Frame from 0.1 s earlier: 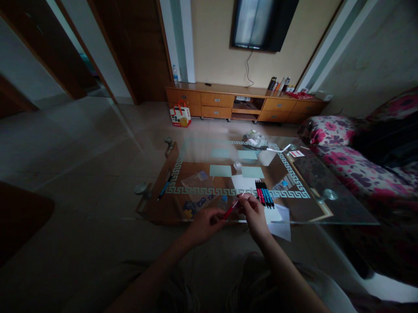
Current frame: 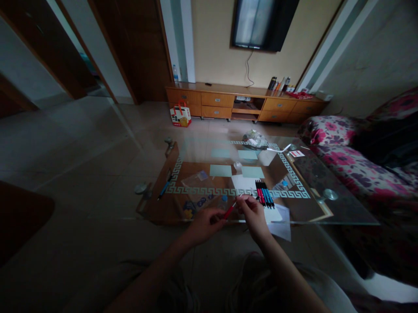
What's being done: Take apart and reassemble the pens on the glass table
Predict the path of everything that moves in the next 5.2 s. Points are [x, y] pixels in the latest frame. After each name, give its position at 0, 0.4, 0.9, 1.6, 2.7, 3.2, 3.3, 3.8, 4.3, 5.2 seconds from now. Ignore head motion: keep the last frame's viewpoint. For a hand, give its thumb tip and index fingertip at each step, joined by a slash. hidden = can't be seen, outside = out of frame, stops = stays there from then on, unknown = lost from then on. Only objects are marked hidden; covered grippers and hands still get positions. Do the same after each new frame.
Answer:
thin pen refill: [235, 203] [234, 205] [233, 205] [233, 203] [227, 204] [224, 202] [222, 201] [221, 199] stops
left hand: [226, 222]/[229, 218] [227, 221]/[229, 221] [228, 223]/[229, 225] [227, 223]/[228, 221] [228, 234]/[227, 205] [227, 228]/[225, 202] [226, 226]/[224, 201] [224, 221]/[221, 199] stops
right hand: [240, 198]/[238, 201] [237, 201]/[236, 203] [236, 202]/[235, 205] [234, 203]/[233, 206] [227, 210]/[224, 213] [230, 205]/[226, 207] [232, 204]/[230, 205] [240, 210]/[243, 201] [238, 212]/[232, 202] [233, 210]/[228, 206]

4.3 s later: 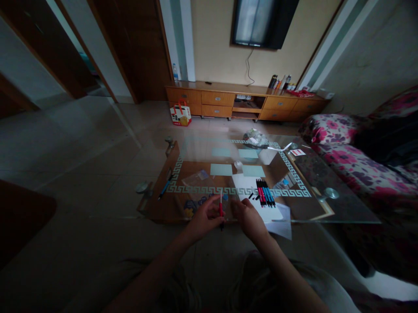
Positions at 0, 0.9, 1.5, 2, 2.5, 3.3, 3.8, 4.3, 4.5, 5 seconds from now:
red pen barrel: [221, 212] [221, 212] [221, 213] [222, 217] [224, 222] stops
thin pen refill: [221, 197] [221, 197] [222, 199] [226, 202] [229, 208] stops
left hand: [225, 220]/[222, 197] [225, 220]/[222, 197] [225, 222]/[223, 198] [225, 228]/[227, 204] [225, 233]/[229, 209] [224, 233]/[230, 210] [224, 233]/[230, 210] [224, 233]/[229, 210] [223, 232]/[230, 215] [223, 232]/[230, 216]
right hand: [238, 211]/[233, 201] [234, 209]/[229, 205] [232, 205]/[234, 201] [237, 200]/[238, 198] [237, 200]/[238, 197] [235, 201]/[235, 198] stops

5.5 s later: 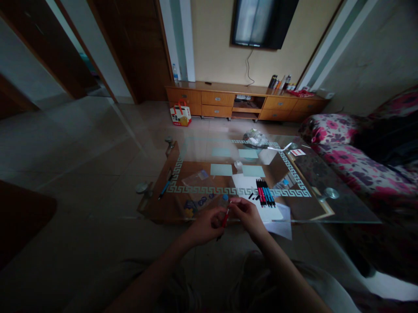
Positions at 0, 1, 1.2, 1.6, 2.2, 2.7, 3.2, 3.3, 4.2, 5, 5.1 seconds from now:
thin pen refill: [228, 210] hidden hidden [225, 208] [227, 203] stops
right hand: [232, 205]/[230, 202] [231, 204]/[230, 205] [230, 206]/[229, 204] [237, 200]/[238, 195] [238, 206]/[248, 192] [239, 206]/[248, 192] [242, 200]/[241, 192] [243, 199]/[241, 196] [242, 200]/[246, 196] [243, 199]/[247, 197] [244, 199]/[250, 194]

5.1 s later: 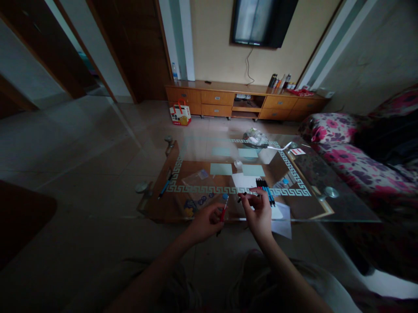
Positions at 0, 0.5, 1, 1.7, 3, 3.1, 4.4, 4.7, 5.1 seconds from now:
black pen front section: [240, 200] [237, 201] [238, 199] [236, 200] [228, 206] [228, 206] [226, 213] stops
left hand: [224, 225]/[227, 209] [223, 225]/[227, 209] [223, 226]/[227, 211] [223, 229]/[230, 214] [224, 215]/[226, 212] [224, 215]/[226, 212] [221, 219]/[223, 217] [218, 217]/[221, 215] [217, 216]/[222, 215]
right hand: [244, 198]/[250, 193] [239, 201]/[243, 206] [243, 197]/[245, 191] [243, 197]/[244, 192] [233, 204]/[235, 201] [233, 204]/[235, 201] [229, 208]/[227, 205] [230, 213]/[227, 202] [229, 213]/[226, 201]

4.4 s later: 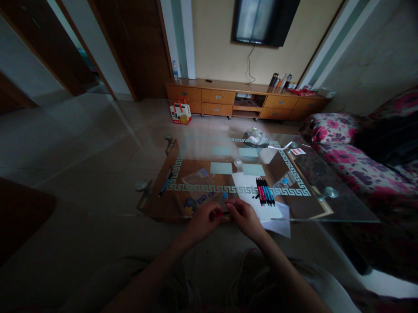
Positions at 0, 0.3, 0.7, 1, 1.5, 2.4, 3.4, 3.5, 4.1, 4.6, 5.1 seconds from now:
black pen front section: [225, 212] [224, 211] [223, 211] [224, 212] [223, 213] [223, 211] [223, 205] stops
black pen grip sleeve: [257, 197] [257, 197] [257, 197] [257, 197] [257, 197] [257, 197] hidden hidden [247, 189] [243, 195] [234, 198]
left hand: [220, 218]/[223, 216] [218, 216]/[221, 214] [217, 215]/[221, 214] [217, 216]/[221, 215] [217, 216]/[220, 215] [216, 215]/[219, 214] [219, 209]/[222, 209] stops
right hand: [229, 207]/[227, 204] [229, 212]/[226, 201] [229, 212]/[226, 200] [229, 210]/[224, 201] [229, 212]/[223, 201] [230, 207]/[227, 198] [243, 201]/[256, 192] [243, 201]/[256, 192] [246, 196]/[249, 186] [243, 196]/[247, 188] [239, 198]/[239, 195]

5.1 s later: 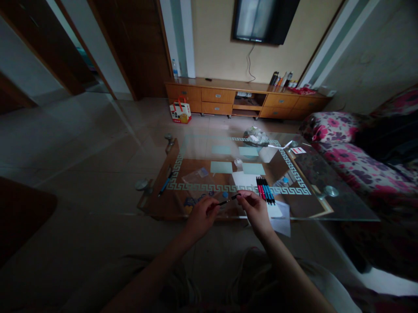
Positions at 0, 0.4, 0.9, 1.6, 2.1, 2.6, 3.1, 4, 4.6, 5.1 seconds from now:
red pen barrel: [211, 208] [212, 208] [212, 208] [214, 209] [215, 209] [217, 210] stops
black pen grip sleeve: [234, 197] [233, 198] [230, 201] [228, 203] [227, 207] [226, 209] stops
left hand: [218, 207]/[220, 206] [217, 207]/[220, 205] [218, 208]/[221, 206] [219, 210]/[221, 209] [220, 211]/[222, 209] [220, 211]/[222, 211] [219, 212]/[221, 212] [219, 212]/[218, 217] [224, 218]/[226, 212] [221, 214]/[223, 212]
right hand: [240, 197]/[240, 194] [238, 199]/[238, 194] [236, 200]/[236, 196] [234, 204]/[232, 199] [230, 209]/[228, 207] [230, 208]/[229, 212] [229, 209]/[230, 217] [228, 211]/[231, 222] [227, 210]/[227, 219] [242, 200]/[244, 194]

